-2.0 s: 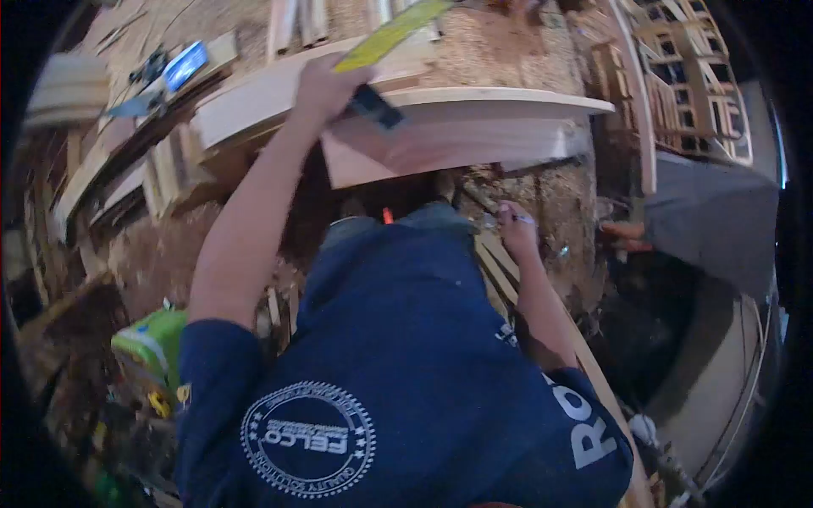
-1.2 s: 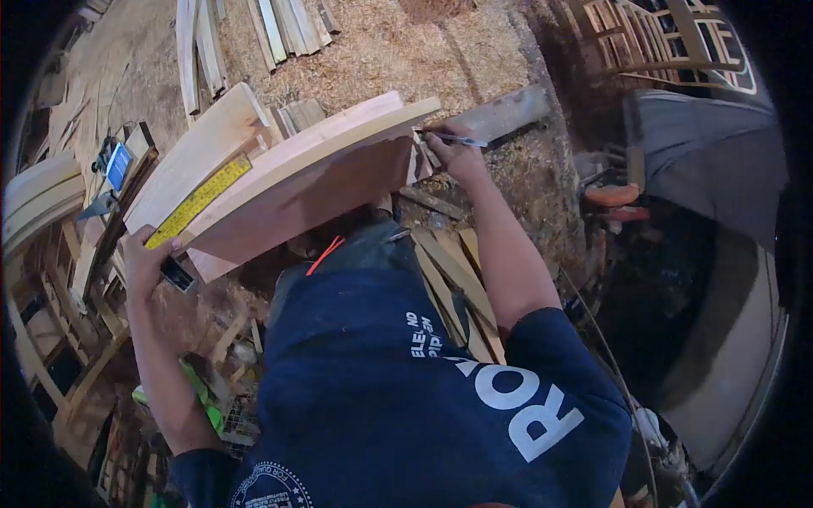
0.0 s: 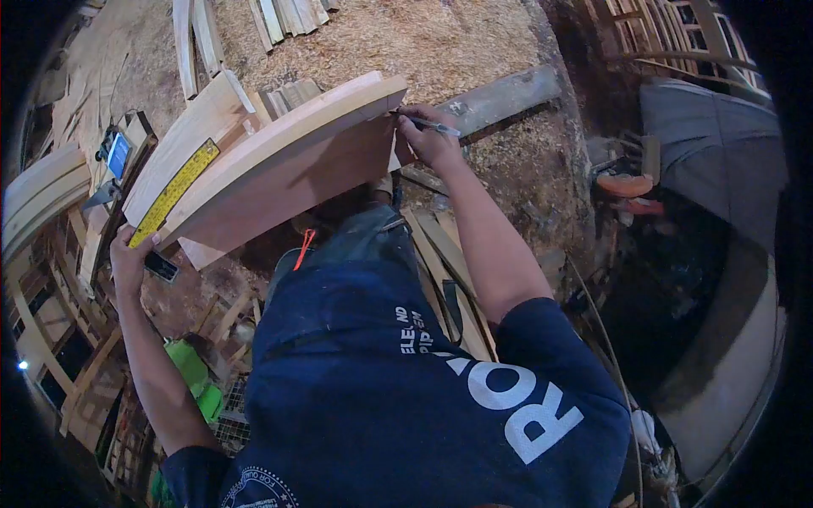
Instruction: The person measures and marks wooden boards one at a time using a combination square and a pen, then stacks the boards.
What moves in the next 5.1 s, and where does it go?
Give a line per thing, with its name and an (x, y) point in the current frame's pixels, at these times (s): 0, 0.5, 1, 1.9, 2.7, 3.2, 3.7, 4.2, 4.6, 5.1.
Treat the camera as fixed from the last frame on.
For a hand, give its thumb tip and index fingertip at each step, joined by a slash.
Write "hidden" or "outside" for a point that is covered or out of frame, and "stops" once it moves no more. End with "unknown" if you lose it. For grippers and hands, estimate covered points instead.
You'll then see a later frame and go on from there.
yellow-bladed square with dark handle: (165, 203) (164, 203) (164, 203) (162, 205) (109, 301) (147, 266) (132, 218) (164, 307) (155, 299) (220, 196)
pen: (428, 123) (428, 122) (428, 123) (462, 117) hidden hidden (342, 64) (215, 102) (164, 128) (270, 221)
curved pale wooden board: (280, 152) (280, 152) (280, 151) (277, 153) (266, 144) (296, 113) (217, 172) (177, 153) (152, 171) (170, 145)
left hand: (154, 235)/(148, 232) (153, 235)/(147, 232) (153, 236)/(148, 233) (150, 236)/(140, 232) (110, 320)/(115, 309) (133, 280)/(136, 256) (117, 231)/(129, 212) (171, 324)/(175, 318) (154, 322)/(157, 322) (199, 185)/(204, 182)
right hand: (402, 121)/(401, 113) (400, 122)/(400, 113) (400, 123)/(401, 114) (432, 104)/(428, 92) (386, 99)/(387, 78) (430, 79)/(424, 79) (294, 67)/(330, 75) (180, 78)/(196, 82) (149, 132)/(153, 116) (250, 212)/(259, 191)

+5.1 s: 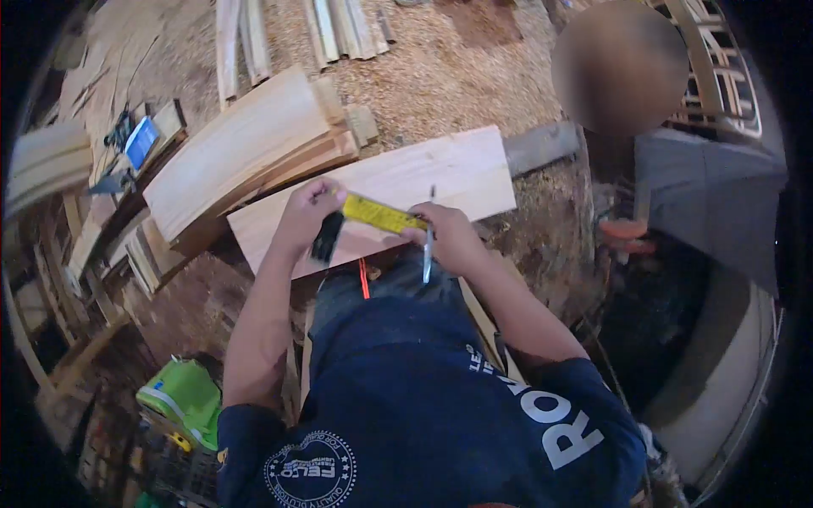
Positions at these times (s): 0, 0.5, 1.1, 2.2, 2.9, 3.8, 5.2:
yellow-bladed square with dark handle: (366, 212) (584, 224) (531, 258) (491, 155) (494, 153) (495, 152) (299, 119)
pen: (428, 246) (574, 276) (509, 304) (566, 254) (550, 206) (542, 226) (515, 210)
left hand: (340, 195)/(337, 193) (430, 168)/(415, 149) (396, 169)/(375, 152) (473, 131)/(464, 109) (483, 136)/(470, 110) (488, 149)/(470, 108) (353, 133)/(358, 145)
right hand: (407, 234)/(413, 216) (577, 259)/(586, 255) (514, 293)/(530, 284) (557, 232)/(548, 225) (531, 189)/(526, 181) (527, 212)/(522, 207) (491, 194)/(486, 189)

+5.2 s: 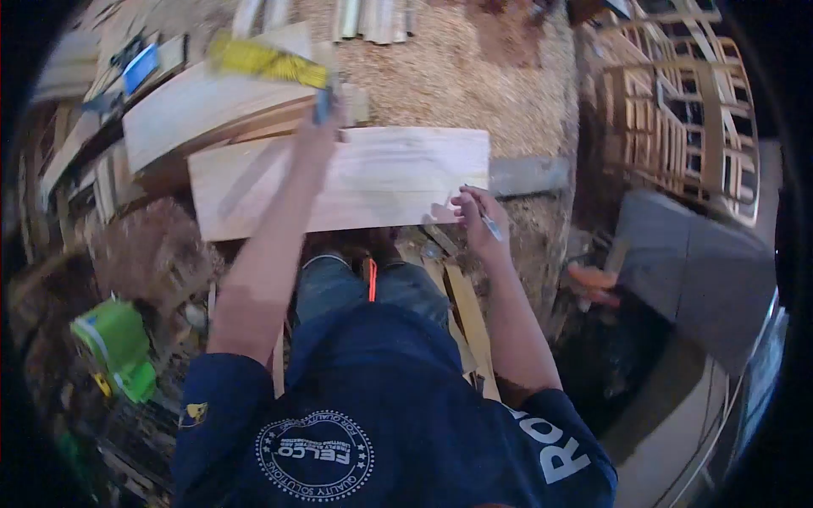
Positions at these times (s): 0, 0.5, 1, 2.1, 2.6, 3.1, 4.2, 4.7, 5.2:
yellow-bladed square with dark handle: (287, 69) (260, 175) (247, 167) (240, 164) (239, 166) (234, 170) (246, 188) (243, 168) (235, 160)
pen: (488, 221) (309, 143) (260, 116) (257, 113) (259, 112) (250, 104) (189, 177) (177, 134) (193, 237)
left hand: (337, 96)/(340, 113) (286, 186)/(286, 180) (245, 164)/(226, 144) (237, 161)/(224, 147) (237, 161)/(224, 147) (243, 162)/(227, 147) (253, 158)/(232, 141) (248, 160)/(238, 146) (248, 163)/(231, 144)
right hand: (465, 197)/(462, 192) (277, 147)/(280, 142) (244, 129)/(248, 125) (239, 129)/(244, 124) (237, 130)/(244, 125) (225, 108)/(233, 101) (198, 190)/(194, 187) (183, 153)/(187, 149) (195, 249)/(195, 242)

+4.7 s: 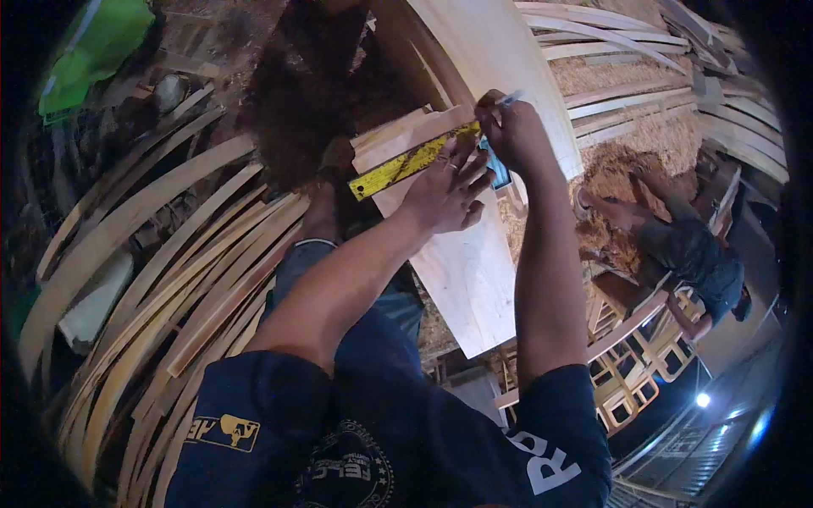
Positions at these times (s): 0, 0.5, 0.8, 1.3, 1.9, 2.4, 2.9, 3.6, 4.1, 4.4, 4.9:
yellow-bladed square with dark handle: (436, 150) (448, 143) (430, 152) (453, 141) (545, 115) stops
pen: (504, 102) (368, 164) (494, 108) (528, 171) (568, 252) (495, 339) (497, 336) (501, 326) (366, 163) (361, 171) (473, 229)
pinkish wide wooden board: (455, 239) (455, 239) (455, 239) (455, 239) (455, 239) (484, 279) (476, 313) (354, 180) (283, 89) (277, 49) (187, 19)
left hand: (476, 196)/(482, 169) (477, 204)/(491, 173) (481, 167)/(483, 151) (476, 213)/(490, 191) (482, 208)/(496, 189) (433, 158)/(417, 125) (417, 258)/(402, 226) (396, 301)/(418, 209) (330, 200)/(339, 162) (260, 67)/(256, 60) (168, 24)/(161, 31)
right hand: (481, 115)/(482, 113) (357, 178)/(359, 164) (467, 120)/(469, 123) (512, 151)/(509, 148) (572, 243)/(577, 250) (500, 330)/(506, 338) (501, 346)/(498, 345) (469, 279)/(482, 263) (331, 129)/(366, 147) (331, 124)/(351, 110) (465, 186)/(454, 184)

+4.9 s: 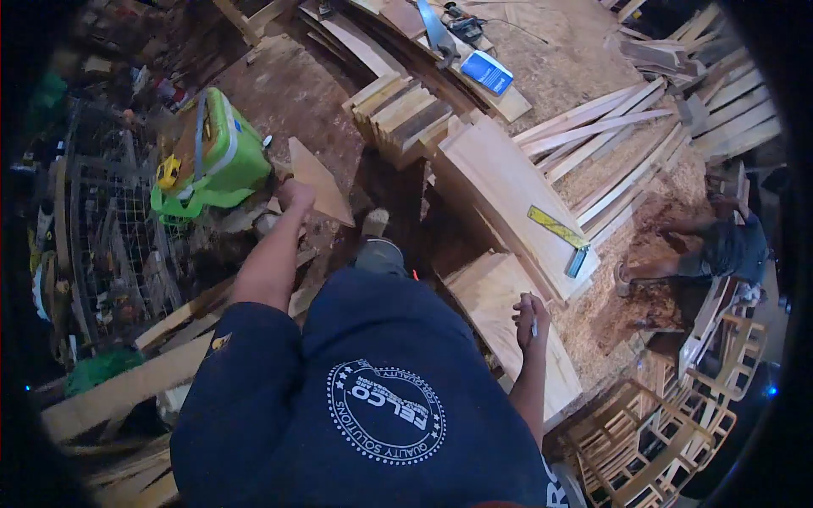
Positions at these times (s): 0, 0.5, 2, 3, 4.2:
yellow-bladed square with dark handle: (565, 234) (565, 234) (565, 234) (566, 236) (550, 186)
pen: (533, 319) (472, 250) (446, 267) (415, 390) (444, 369)
pinkish wide wooden board: (318, 184) (322, 108) (369, 94) hidden hidden
left hand: (307, 187)/(298, 189) (309, 100)/(305, 101) (359, 86)/(364, 80) (535, 227)/(543, 213) (541, 177)/(538, 167)
right hand: (526, 297)/(520, 298) (460, 229)/(458, 242) (445, 246)/(437, 257) (427, 377)/(415, 377) (454, 353)/(441, 355)

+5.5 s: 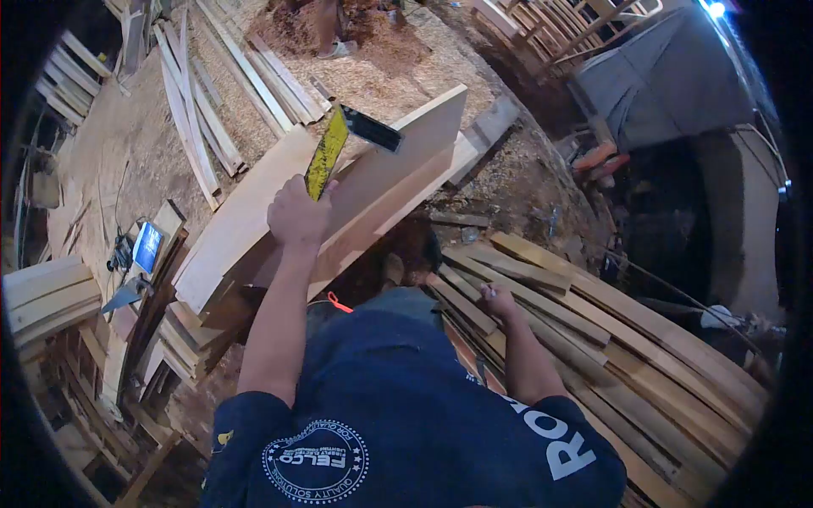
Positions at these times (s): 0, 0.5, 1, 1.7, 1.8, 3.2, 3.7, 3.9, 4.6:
yellow-bladed square with dark handle: (333, 140) (367, 176) (243, 240) (241, 253) (241, 255) (240, 266) (242, 264) (243, 267) (268, 255)
pen: (490, 291) (491, 297) (434, 293) (325, 280) (321, 282) (308, 280) (315, 277) (317, 273) (404, 297)
curved pale wooden board: (362, 184) (383, 195) (363, 191) (354, 213) stops
left hand: (335, 184)/(303, 191) (352, 215)/(324, 211) (264, 268)/(248, 266) (271, 278)/(252, 264) (271, 278)/(253, 267) (271, 279)/(257, 272) (271, 277)/(256, 273) (271, 278)/(257, 272) (270, 287)/(254, 269)
right hand: (479, 285)/(478, 296) (483, 293)/(485, 300) (441, 260)/(441, 259) (309, 290)/(303, 279) (303, 288)/(298, 276) (294, 284)/(291, 277) (296, 284)/(292, 274) (296, 284)/(294, 277) (382, 304)/(383, 295)

